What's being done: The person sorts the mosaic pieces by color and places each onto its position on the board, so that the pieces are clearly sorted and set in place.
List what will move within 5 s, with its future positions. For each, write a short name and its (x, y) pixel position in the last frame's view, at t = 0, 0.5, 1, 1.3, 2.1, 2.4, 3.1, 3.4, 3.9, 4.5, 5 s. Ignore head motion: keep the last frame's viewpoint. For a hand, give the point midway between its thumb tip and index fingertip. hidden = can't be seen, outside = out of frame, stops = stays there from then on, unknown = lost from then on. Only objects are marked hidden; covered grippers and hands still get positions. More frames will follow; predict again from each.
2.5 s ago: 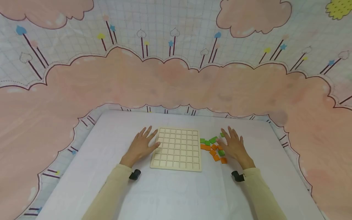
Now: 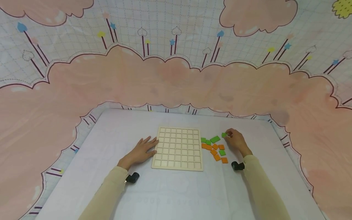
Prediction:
green square mosaic tile: (224, 135) (225, 136) (217, 135) (211, 134) (194, 135) (187, 135) (173, 138) (169, 138) (164, 142) (160, 145) (160, 145)
right hand: (222, 135) (223, 135) (215, 134) (209, 133) (192, 134) (185, 135) (171, 137) (166, 137) (161, 141) (159, 143) (158, 144)

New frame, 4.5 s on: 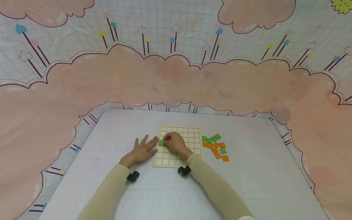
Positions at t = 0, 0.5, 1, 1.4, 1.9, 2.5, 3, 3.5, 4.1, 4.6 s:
right hand: (160, 141) (159, 142) (158, 139) (161, 136) (173, 135) (191, 137) (204, 138) (215, 140) (220, 147) (220, 150)

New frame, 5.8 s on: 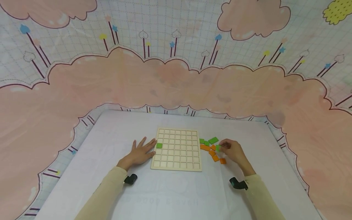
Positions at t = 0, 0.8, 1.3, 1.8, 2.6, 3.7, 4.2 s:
green square mosaic tile: (218, 148) (204, 142) (195, 143) (186, 144) (175, 144) (166, 145) (165, 146)
right hand: (216, 147) (202, 141) (191, 142) (184, 142) (173, 142) (164, 144) (163, 144)

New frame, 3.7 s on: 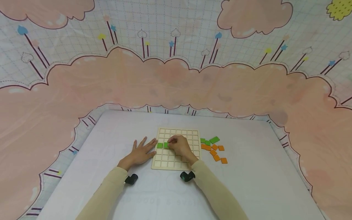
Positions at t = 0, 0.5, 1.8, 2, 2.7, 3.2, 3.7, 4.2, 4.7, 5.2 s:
right hand: (164, 144) (163, 144) (171, 137) (176, 136) (193, 134) (204, 135) (212, 136) (214, 137) stops

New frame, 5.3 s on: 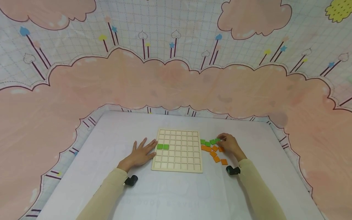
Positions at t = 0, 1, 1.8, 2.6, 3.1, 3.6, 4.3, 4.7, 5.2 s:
green square mosaic tile: (217, 141) (217, 140) (208, 139) (195, 139) (188, 141) (179, 145) (174, 147) stops
right hand: (213, 140) (214, 140) (205, 139) (192, 138) (184, 140) (176, 144) (171, 145) stops

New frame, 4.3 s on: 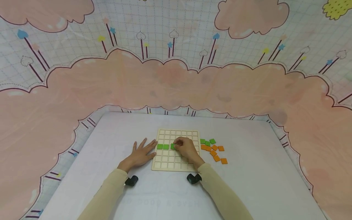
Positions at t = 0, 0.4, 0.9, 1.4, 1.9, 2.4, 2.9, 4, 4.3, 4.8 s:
right hand: (170, 145) (169, 145) (169, 145) (170, 146) (171, 144) (176, 142) (187, 140) (207, 138) (209, 139) (210, 140)

